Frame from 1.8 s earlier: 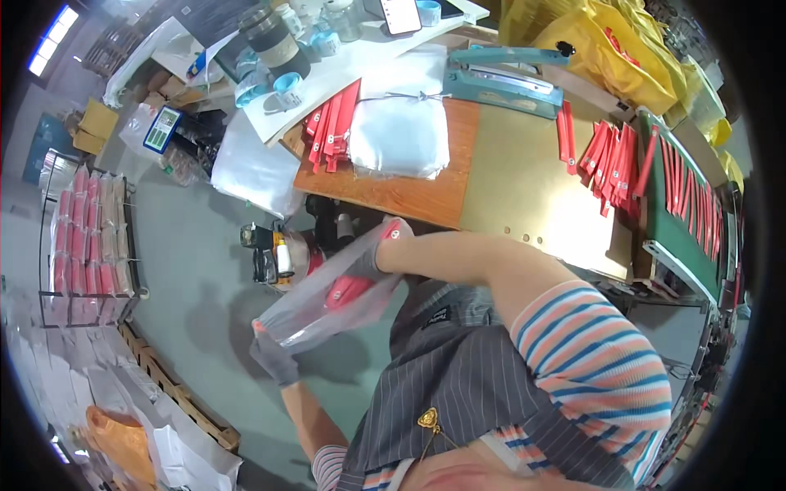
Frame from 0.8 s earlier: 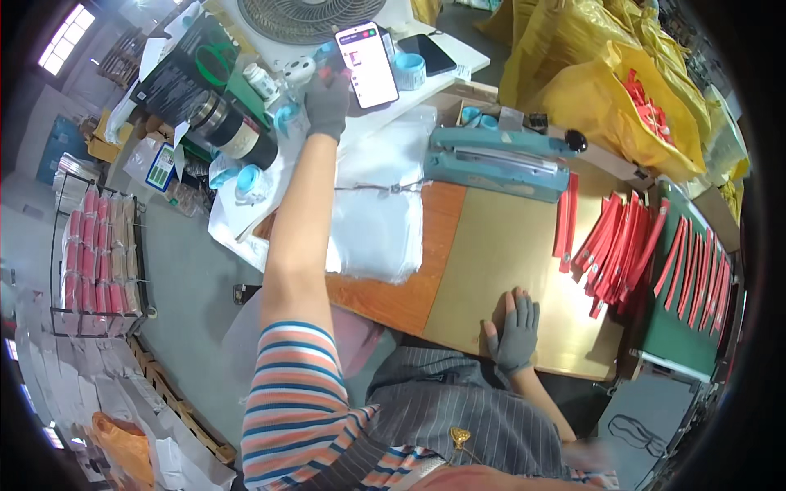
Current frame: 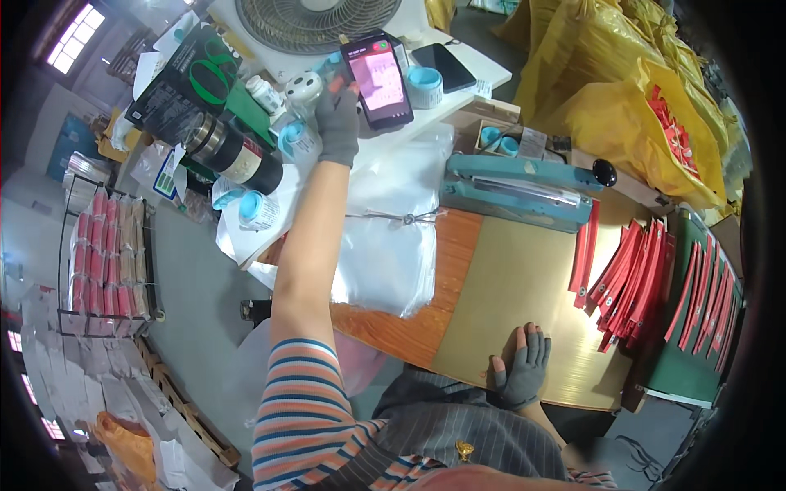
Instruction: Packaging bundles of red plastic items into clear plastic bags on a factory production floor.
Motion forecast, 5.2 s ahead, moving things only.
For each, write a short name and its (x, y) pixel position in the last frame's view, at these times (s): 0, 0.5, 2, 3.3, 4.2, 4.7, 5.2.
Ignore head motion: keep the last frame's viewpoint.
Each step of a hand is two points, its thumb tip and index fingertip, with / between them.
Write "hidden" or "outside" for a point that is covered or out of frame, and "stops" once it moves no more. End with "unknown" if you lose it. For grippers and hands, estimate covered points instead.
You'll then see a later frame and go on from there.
bundle of red plastic strips: (631, 280) (631, 280) (631, 280) (620, 267) (586, 276) (558, 316) (535, 280)
left hand: (351, 85)/(343, 78) (395, 121)/(365, 99) (375, 51)/(328, 42) (520, 263)/(506, 239) (615, 277)/(608, 254) (558, 376)/(575, 318) (534, 333)/(539, 280)
right hand: (498, 359)/(524, 329) (499, 361)/(525, 330) (498, 362)/(525, 331) (624, 244)/(663, 226) (615, 277)/(603, 263) (553, 355)/(596, 293) (536, 347)/(569, 257)

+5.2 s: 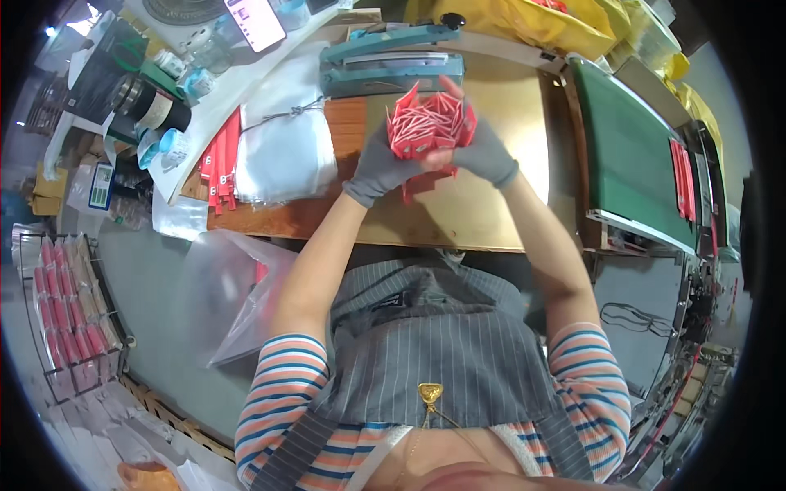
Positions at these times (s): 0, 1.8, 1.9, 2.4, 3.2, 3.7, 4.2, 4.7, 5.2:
bundle of red plastic strips: (430, 133) (452, 256) (455, 264) (444, 246) (453, 218) (459, 125) (469, 142) (417, 155) (403, 128)
small clear plastic bag: hidden (408, 172) (362, 149) (442, 176) (455, 213) (462, 121) (473, 134) (420, 147) (402, 122)
left hand: (437, 162)/(423, 117) (361, 144)/(376, 159) (353, 112)/(365, 127) (430, 235)/(416, 246) (432, 176)/(421, 168) (415, 74)/(416, 73) (421, 86)/(422, 88) (424, 140)/(422, 125) (389, 99)/(388, 100)
right hand: (433, 158)/(438, 83) (457, 174)/(438, 163) (469, 177)/(437, 148) (467, 207)/(433, 208) (496, 180)/(501, 179) (523, 90)/(514, 87) (542, 93)/(548, 73) (444, 51)/(454, 54) (438, 20)/(452, 22)

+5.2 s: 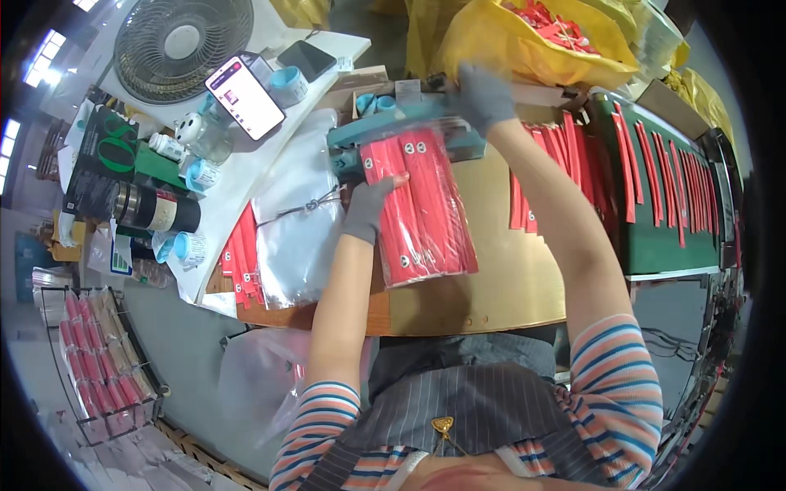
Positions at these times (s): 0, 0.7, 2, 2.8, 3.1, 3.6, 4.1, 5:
bundle of red plastic strips: (418, 206) (408, 214) (387, 238) stops
small clear plastic bag: (416, 200) (407, 206) (387, 235) stops
bundle of red plastic strips: (565, 169) (565, 169) (565, 169) (565, 169) (565, 169) (565, 169) (565, 169) (548, 175)
left hand: (399, 178)/(397, 174) (391, 193)/(387, 184) (211, 78)/(197, 75) (261, 148)/(239, 148) (269, 129)/(248, 129) (267, 127)/(244, 129) (271, 126)/(241, 130) (252, 141)/(229, 141)
right hand: (440, 77)/(455, 76) (458, 135)/(471, 114) (477, 309)/(482, 284) (475, 306)/(479, 282) (478, 308)/(481, 283) (478, 308)/(481, 283) (478, 308)/(481, 284) (576, 145)/(597, 134)

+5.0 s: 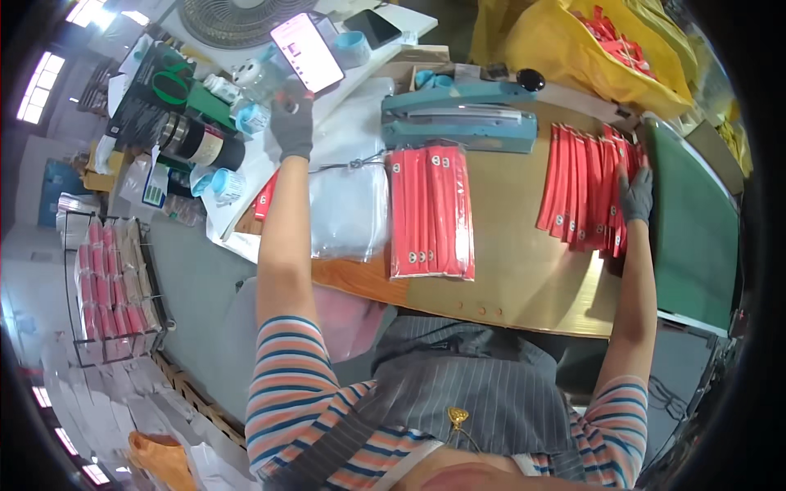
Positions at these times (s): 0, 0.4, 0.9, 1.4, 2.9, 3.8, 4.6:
bundle of red plastic strips: (589, 188) (578, 185) (577, 187) (551, 191) (477, 337) (506, 336) (574, 269)
small clear plastic bag: hidden hidden hidden hidden (340, 215) (513, 273) (572, 247)
left hand: (307, 95)/(283, 92) (327, 83)/(289, 81) (499, 160)/(480, 132) (567, 167)/(560, 172) (322, 213)/(319, 209) (498, 343)/(479, 346) (539, 189)/(534, 185)
right hand: (621, 164)/(644, 159) (620, 167)/(634, 169) (626, 160)/(632, 176) (568, 172)/(554, 173) (475, 271)/(447, 235) (541, 332)/(518, 293) (648, 208)/(643, 204)

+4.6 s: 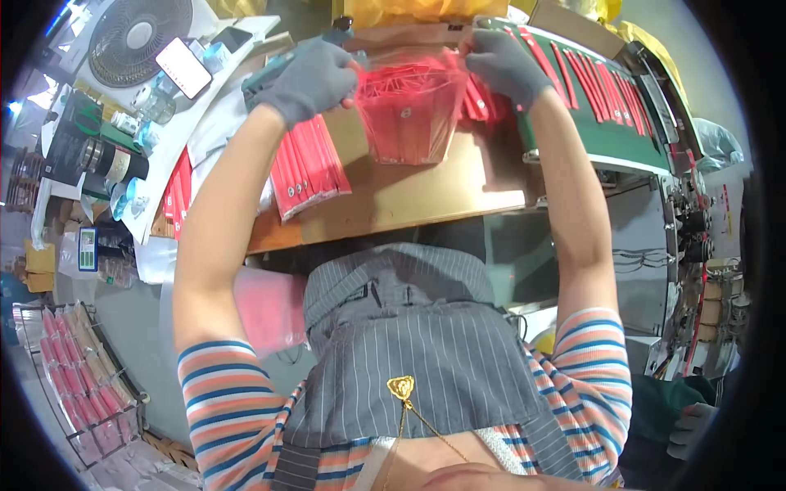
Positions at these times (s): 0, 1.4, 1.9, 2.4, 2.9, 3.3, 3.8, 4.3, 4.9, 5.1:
large translucent plastic sack: (255, 309) (255, 309) (255, 309) (255, 309) (255, 309) (237, 325) (248, 304) (215, 298) stops
bundle of red plastic strips: (306, 166) (306, 166) (306, 166) (311, 149) (212, 277) (217, 324) (237, 294) hidden hidden hidden
small clear plastic bag: (306, 166) (306, 166) (306, 166) (311, 146) (211, 275) (217, 324) (237, 294) hidden hidden hidden
bundle of red plastic strips: (410, 113) (335, 122) (331, 125) (222, 192) (200, 287) (210, 325) (229, 290) hidden hidden hidden
small clear plastic bag: (410, 107) (338, 124) (332, 126) (226, 187) (201, 280) (211, 324) (229, 290) hidden hidden hidden
bundle of red plastic strips: (547, 80) (547, 80) (547, 80) (547, 80) (547, 80) (547, 80) (547, 80) (452, 79) (441, 97) (441, 97)
left hand: (349, 67)/(353, 73) (315, 98)/(321, 102) (314, 104)/(319, 108) (228, 196)/(211, 179) (186, 295)/(194, 288) (202, 380)/(217, 385) (189, 378)/(197, 384) (361, 99)/(352, 93) (227, 86)/(222, 85) (171, 86)/(165, 90)
right hand: (468, 52)/(464, 53) (342, 35)/(348, 29) (350, 36)/(357, 40) (298, 142)/(308, 127) (222, 249)/(209, 229) (218, 305)/(201, 297) (220, 185)/(206, 147) (463, 85)/(488, 80) (440, 188)/(440, 185) (429, 203)/(430, 190)

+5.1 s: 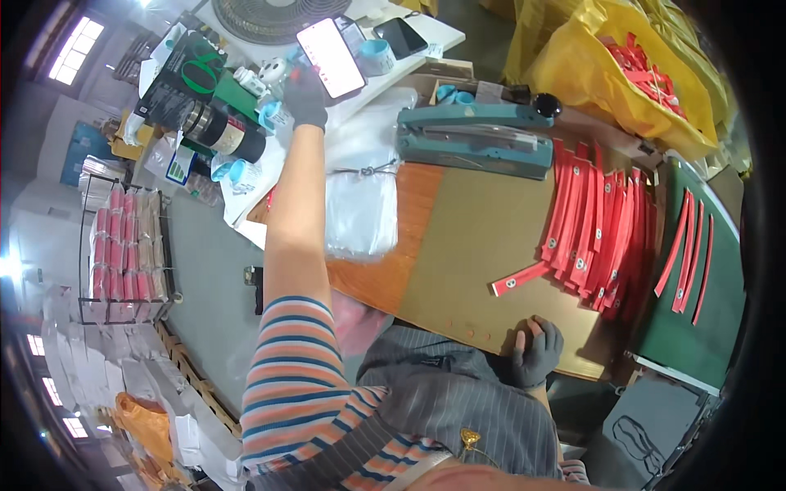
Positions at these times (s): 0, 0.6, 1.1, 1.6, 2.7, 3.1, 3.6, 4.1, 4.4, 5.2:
bundle of red plastic strips: (594, 227) (594, 227) (594, 227) (594, 227) (575, 236) (577, 219) (515, 262) (462, 347) (466, 325) (465, 314)
single red plastic strip: (519, 279) (519, 279) (526, 280) (510, 298) hidden hidden hidden hidden hidden hidden
left hand: (314, 68)/(306, 67) (321, 84)/(312, 81) (508, 289)/(499, 272) (477, 339)/(470, 329) (590, 224)/(575, 227) (548, 297)/(550, 180) (517, 303)/(528, 216) (464, 275)/(475, 264) (346, 90)/(322, 86) (358, 85)/(331, 79)
right hand: (524, 335)/(533, 324) (527, 335)/(533, 325) (527, 332)/(533, 323) (548, 337)/(551, 332) (587, 222)/(584, 216) (557, 277)/(580, 209) (499, 289)/(560, 192) (489, 277)/(480, 272) (485, 253)/(482, 259) (482, 249)/(477, 255)

